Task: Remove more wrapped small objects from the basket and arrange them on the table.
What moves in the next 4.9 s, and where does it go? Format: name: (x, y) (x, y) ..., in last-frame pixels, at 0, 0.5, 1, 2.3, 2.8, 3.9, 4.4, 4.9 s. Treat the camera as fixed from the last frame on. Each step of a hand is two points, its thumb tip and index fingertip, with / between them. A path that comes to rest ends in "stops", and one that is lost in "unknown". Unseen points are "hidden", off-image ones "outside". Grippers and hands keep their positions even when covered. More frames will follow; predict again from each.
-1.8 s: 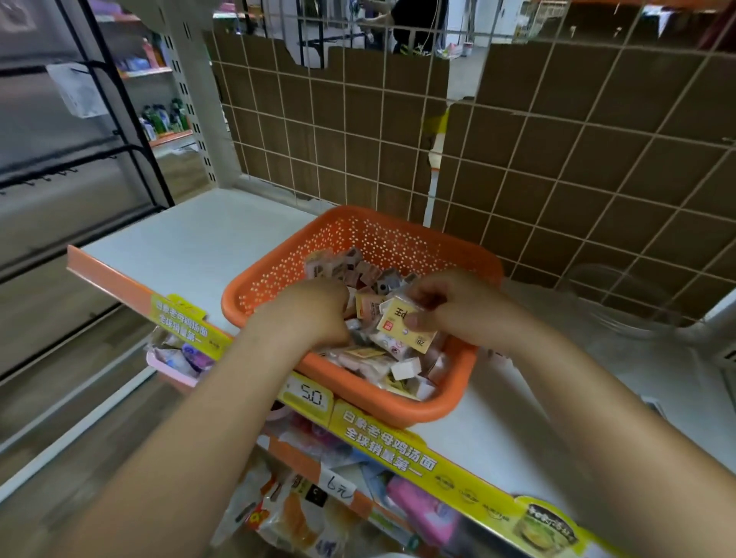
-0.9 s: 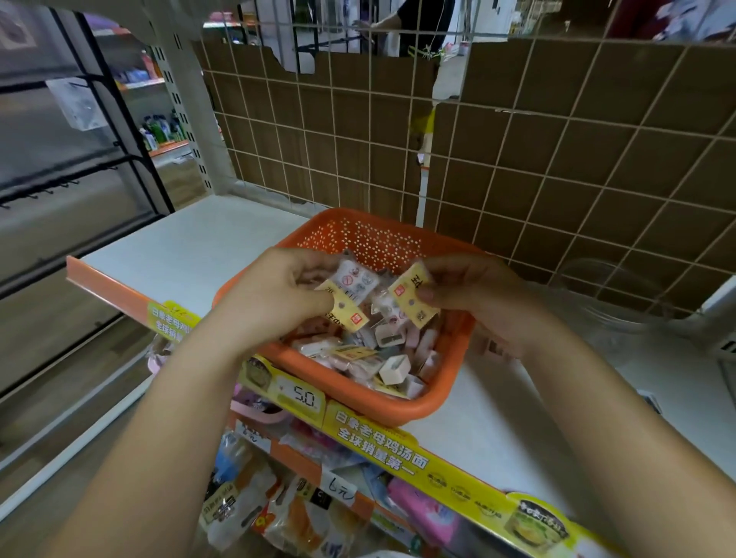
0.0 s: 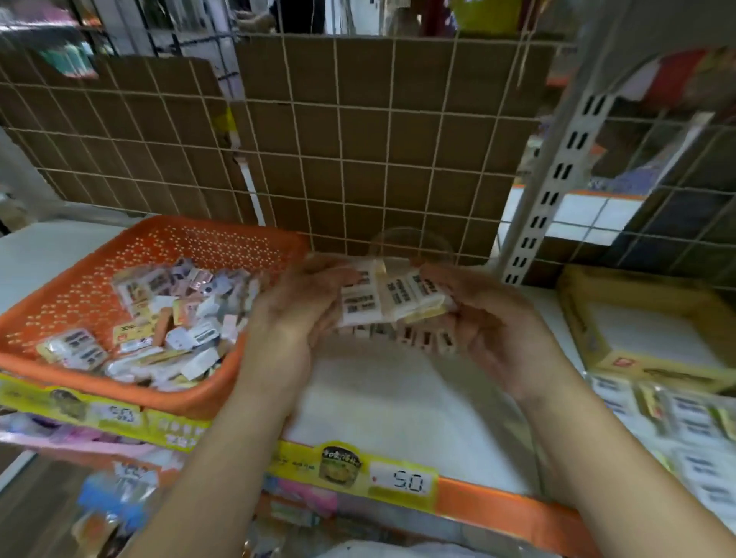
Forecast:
wrapped eraser pack with yellow label: (414, 293) (631, 352) (621, 400) hidden hidden hidden hidden hidden
wrapped eraser pack with yellow label: (361, 296) (528, 354) (559, 378) (609, 391) (620, 393) stops
left hand: (343, 296)/(358, 279) (541, 353)/(554, 321) (577, 380)/(579, 336) (622, 401)/(597, 383) (288, 324)/(286, 312) (134, 322)/(145, 298) unknown
right hand: (441, 294)/(413, 277) (642, 357)/(669, 322) (627, 382)/(607, 365) (661, 384)/(617, 364) (396, 318)/(371, 315) (235, 285)/(222, 278) (234, 279)/(220, 271) (243, 264)/(228, 260)

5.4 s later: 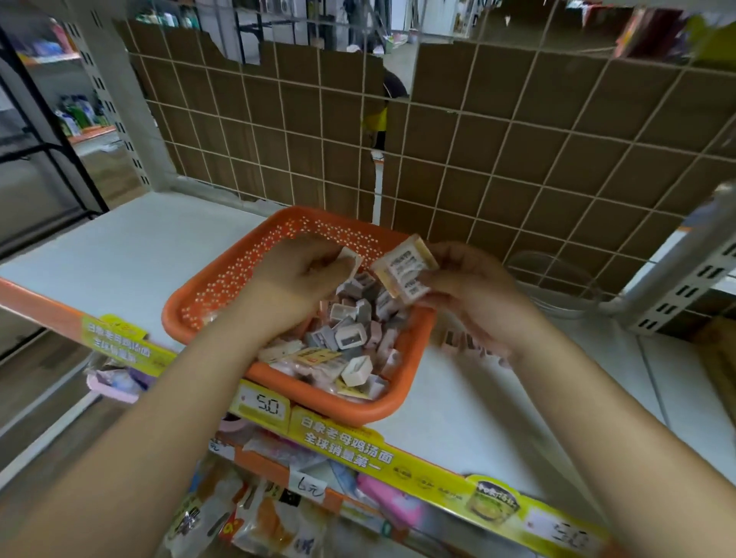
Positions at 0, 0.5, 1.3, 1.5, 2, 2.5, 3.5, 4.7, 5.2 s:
wrapped eraser pack with yellow label: (405, 269) (652, 371) outside outside outside hidden hidden hidden hidden
white pencil sharpener: (348, 261) (579, 357) outside outside outside outside hidden hidden hidden
pale blue pencil sharpener: hidden hidden hidden hidden hidden hidden hidden (376, 266) (390, 258)
left hand: (354, 257)/(341, 278) (556, 353)/(595, 336) outside outside outside (693, 477)/(654, 435) (405, 335)/(382, 303) (335, 270)/(329, 265) (345, 267)/(345, 247)
right hand: (415, 278)/(407, 256) (639, 378)/(645, 336) outside outside outside outside (486, 310)/(475, 312) (372, 277)/(373, 258) (374, 275)/(373, 246)

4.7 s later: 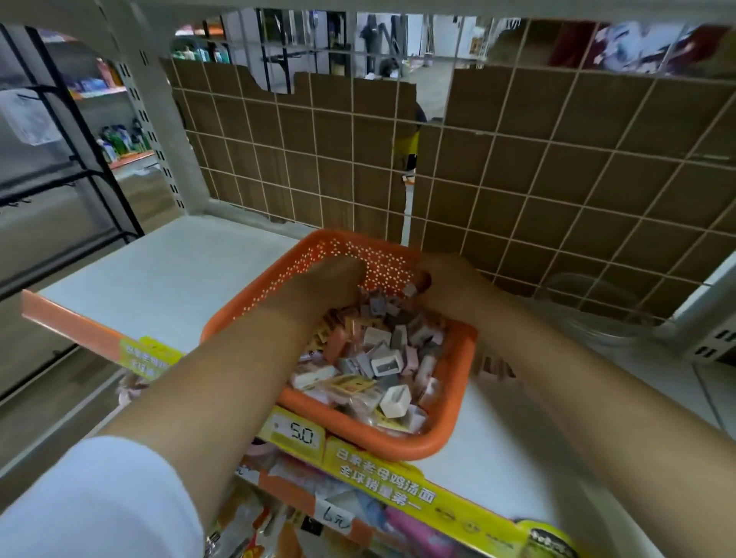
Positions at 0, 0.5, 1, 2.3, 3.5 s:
pink pencil sharpener: hidden (373, 285) (444, 314) (599, 424) hidden
pale blue pencil sharpener: (409, 289) (428, 283) (544, 337) (709, 442) outside
left hand: (366, 293)/(360, 287) (378, 291)/(378, 270) (479, 341)/(472, 301) (657, 449)/(629, 410) (582, 363)/(558, 350)
right hand: (406, 300)/(406, 281) (410, 300)/(409, 270) (516, 352)/(503, 310) (695, 419)/(673, 391) (697, 378)/(671, 352)

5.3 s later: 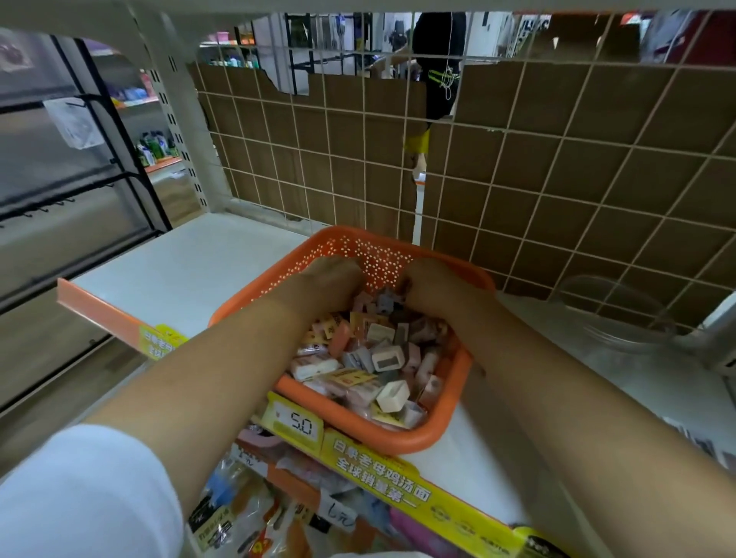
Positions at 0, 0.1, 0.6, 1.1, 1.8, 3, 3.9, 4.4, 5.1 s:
pink pencil sharpener: hidden hidden (381, 282) (501, 330) (687, 458) outside hidden hidden hidden
pale lavender pencil sharpener: hidden hidden (417, 271) (568, 329) outside hidden hidden hidden hidden
left hand: (350, 295)/(353, 292) (348, 294)/(353, 293) (378, 302)/(385, 276) (502, 371)/(494, 313) (704, 490)/(698, 439) outside (673, 410)/(638, 382) (379, 327)/(359, 308) (350, 282)/(358, 271)
right hand: (399, 296)/(394, 282) (398, 299)/(392, 285) (414, 280)/(404, 244) (565, 340)/(568, 307) outside outside outside/(708, 372) (455, 305)/(433, 278) (383, 314)/(382, 290)

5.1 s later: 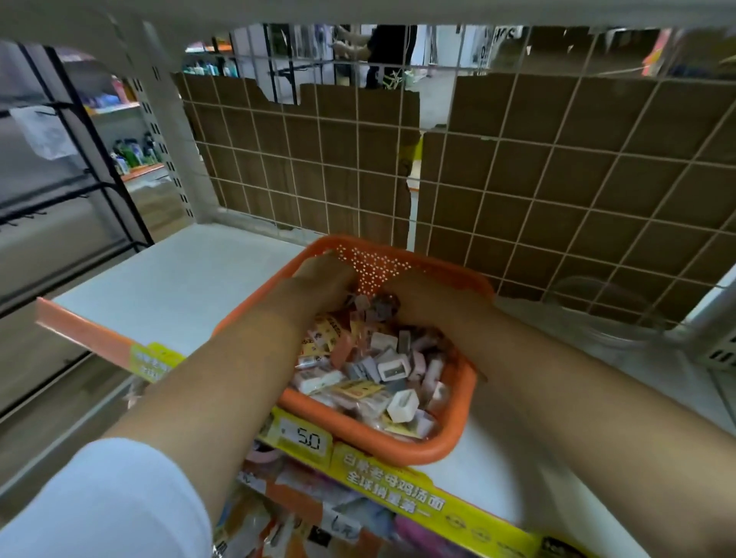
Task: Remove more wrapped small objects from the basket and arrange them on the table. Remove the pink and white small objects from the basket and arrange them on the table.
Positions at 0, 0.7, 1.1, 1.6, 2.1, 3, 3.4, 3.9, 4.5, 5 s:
light blue pencil sharpener: hidden (357, 267) (427, 305) (589, 399) (494, 407) (491, 403) stops
light blue pencil sharpener: hidden (397, 291) (490, 319) (636, 409) (537, 418) (520, 411) (513, 407) stops
left hand: (348, 291)/(355, 279) (360, 276)/(373, 248) (435, 327)/(448, 287) (624, 430)/(625, 382) (501, 419)/(491, 389) (582, 419)/(568, 386) (489, 304)/(480, 265) (351, 292)/(359, 283) (358, 299)/(363, 291) (384, 270)/(387, 256)
right hand: (384, 322)/(380, 298) (397, 307)/(379, 264) (470, 347)/(494, 299) (617, 442)/(635, 395) (534, 427)/(524, 396) (610, 439)/(583, 416) (555, 304)/(532, 269) (405, 296)/(397, 279) (392, 292)/(395, 271) (408, 283)/(403, 261)

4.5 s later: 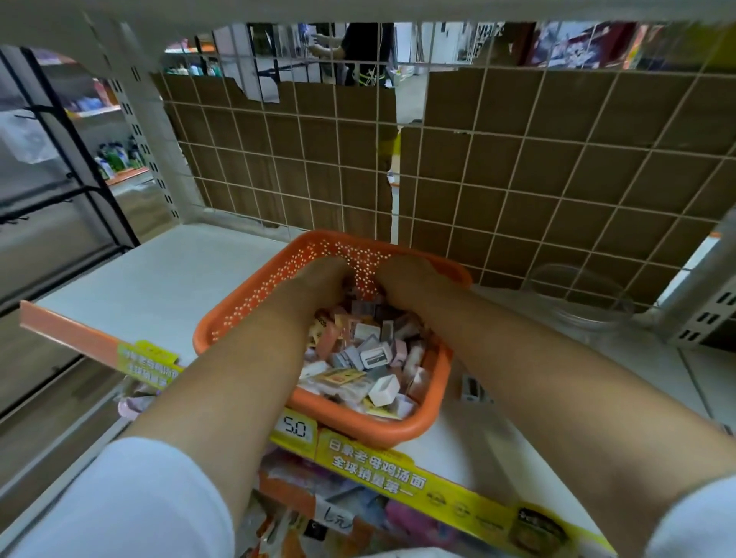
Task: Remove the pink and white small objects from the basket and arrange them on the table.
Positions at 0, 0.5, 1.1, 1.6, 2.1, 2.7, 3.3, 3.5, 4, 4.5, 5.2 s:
pale pencil sharpener: hidden (366, 252) (481, 315) (556, 380) (522, 408) (514, 397) stops
pale pencil sharpener: hidden (387, 267) (529, 314) (606, 402) (567, 423) (538, 405) stops
left hand: (343, 293)/(348, 285) (366, 262)/(368, 248) (502, 349)/(492, 302) (565, 399)/(575, 352) (525, 426)/(524, 392) (516, 415)/(520, 385) (555, 326)/(540, 298) (452, 294)/(440, 256) (335, 277)/(340, 265) (327, 287)/(333, 282) (355, 281)/(352, 252)
right hand: (375, 284)/(378, 264) (389, 274)/(384, 253) (518, 326)/(508, 288) (587, 416)/(573, 356) (555, 436)/(550, 403) (534, 408)/(528, 391) (561, 335)/(535, 307) (489, 301)/(476, 291) (365, 286)/(370, 277) (352, 295)/(356, 286) (372, 287)/(369, 264)

